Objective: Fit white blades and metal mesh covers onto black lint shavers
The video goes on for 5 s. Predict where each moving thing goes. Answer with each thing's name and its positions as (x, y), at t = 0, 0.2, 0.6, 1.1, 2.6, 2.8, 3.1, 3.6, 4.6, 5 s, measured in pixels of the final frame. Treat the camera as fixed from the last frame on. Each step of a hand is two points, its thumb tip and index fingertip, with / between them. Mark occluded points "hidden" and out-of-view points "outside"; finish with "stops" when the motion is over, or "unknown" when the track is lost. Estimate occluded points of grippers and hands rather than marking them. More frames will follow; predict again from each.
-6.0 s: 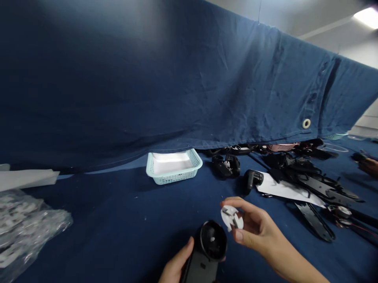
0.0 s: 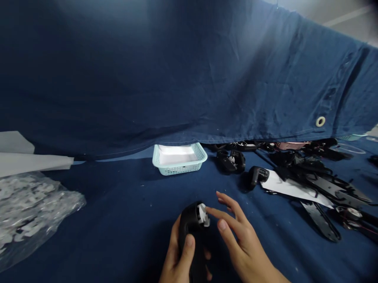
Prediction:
black lint shaver body: hidden (193, 241) (194, 244) (196, 245) hidden hidden hidden (186, 263) (203, 269) (206, 282)
white blade wheel: (203, 215) (198, 209) (200, 210) (202, 212) hidden hidden hidden hidden (209, 242) (210, 256)
round metal mesh cover: hidden hidden hidden hidden hidden outside outside outside (228, 211) (228, 211)
right hand: (218, 224)/(206, 211) (216, 220)/(202, 215) (215, 227)/(202, 216) (220, 212)/(205, 211) outside unknown

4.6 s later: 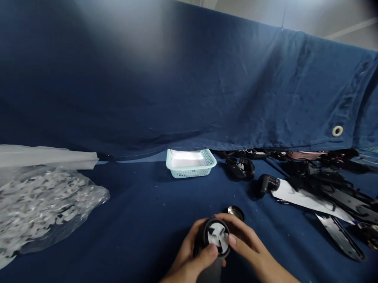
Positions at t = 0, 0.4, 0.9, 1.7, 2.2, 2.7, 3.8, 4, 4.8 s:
black lint shaver body: (213, 259) (216, 270) (218, 276) (210, 266) (208, 253) (208, 252) (207, 251) (205, 250) (204, 247)
white blade wheel: (218, 237) (220, 248) (222, 251) (213, 243) (209, 226) (208, 227) stops
round metal mesh cover: (236, 213) (236, 213) (236, 213) (236, 213) (232, 207) (227, 214) stops
black lint shaver body: hidden hidden hidden hidden hidden hidden (190, 163) (189, 163) (224, 181)
left hand: (215, 245)/(215, 223) (217, 246)/(218, 234) (217, 245)/(219, 242) (205, 230)/(207, 222) (203, 223)/(204, 213) (202, 238)/(205, 224) (207, 250)/(209, 225) stops
right hand: (228, 236)/(217, 220) (224, 255)/(216, 230) (223, 261)/(216, 233) (234, 213)/(228, 201) (230, 213)/(229, 203) (220, 246)/(210, 221) (216, 183)/(213, 178) (202, 159)/(203, 155) (234, 172)/(224, 165)

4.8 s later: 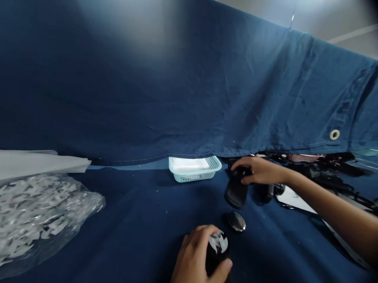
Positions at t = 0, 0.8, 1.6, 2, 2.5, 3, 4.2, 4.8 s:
black lint shaver body: (217, 262) (219, 270) (223, 279) (220, 278) (219, 279) (217, 276) (226, 255) (218, 269)
round metal mesh cover: (236, 222) hidden (235, 233) (223, 241) (219, 245) (228, 254) (246, 249) (235, 246)
black lint shaver body: (237, 187) (251, 195) stops
left hand: (220, 266)/(220, 234) (221, 263)/(213, 225) (224, 265)/(214, 244) (220, 263)/(207, 235) (222, 265)/(204, 223) outside/(223, 234) (229, 250)/(221, 223) (215, 225)/(224, 240)
right hand: (244, 176)/(232, 169) (232, 226)/(224, 214) (236, 244)/(221, 225) (227, 259)/(208, 232) (224, 266)/(199, 238) (236, 281)/(213, 244) (244, 240)/(230, 227) (241, 267)/(229, 232)

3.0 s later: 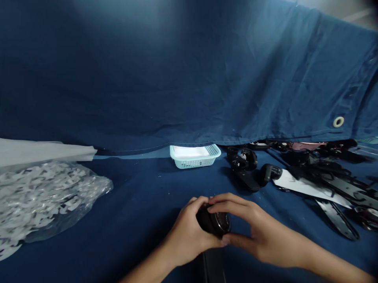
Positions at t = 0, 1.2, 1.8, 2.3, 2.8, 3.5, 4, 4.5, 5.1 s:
black lint shaver body: (211, 240) (219, 223) (212, 235) (215, 243) (221, 242) (221, 243) (218, 241) (223, 248) (219, 248)
round metal mesh cover: (220, 221) (238, 218) (228, 217) (234, 231) (234, 219) (230, 213) (229, 213) (238, 225) (233, 226)
left hand: (229, 245)/(218, 208) (221, 219)/(216, 199) (210, 200)/(219, 214) (215, 209)/(227, 228) (218, 209)/(233, 242) (210, 209)/(232, 236) (212, 205)/(224, 217) (216, 215)/(215, 214) (210, 215)/(211, 214)
right hand: (226, 241)/(207, 212) (235, 211)/(224, 202) (232, 232)/(222, 204) (242, 254)/(228, 228) (235, 230)/(223, 203) (239, 238)/(229, 201) (235, 230)/(229, 197) (239, 238)/(234, 187) (241, 244)/(226, 212)

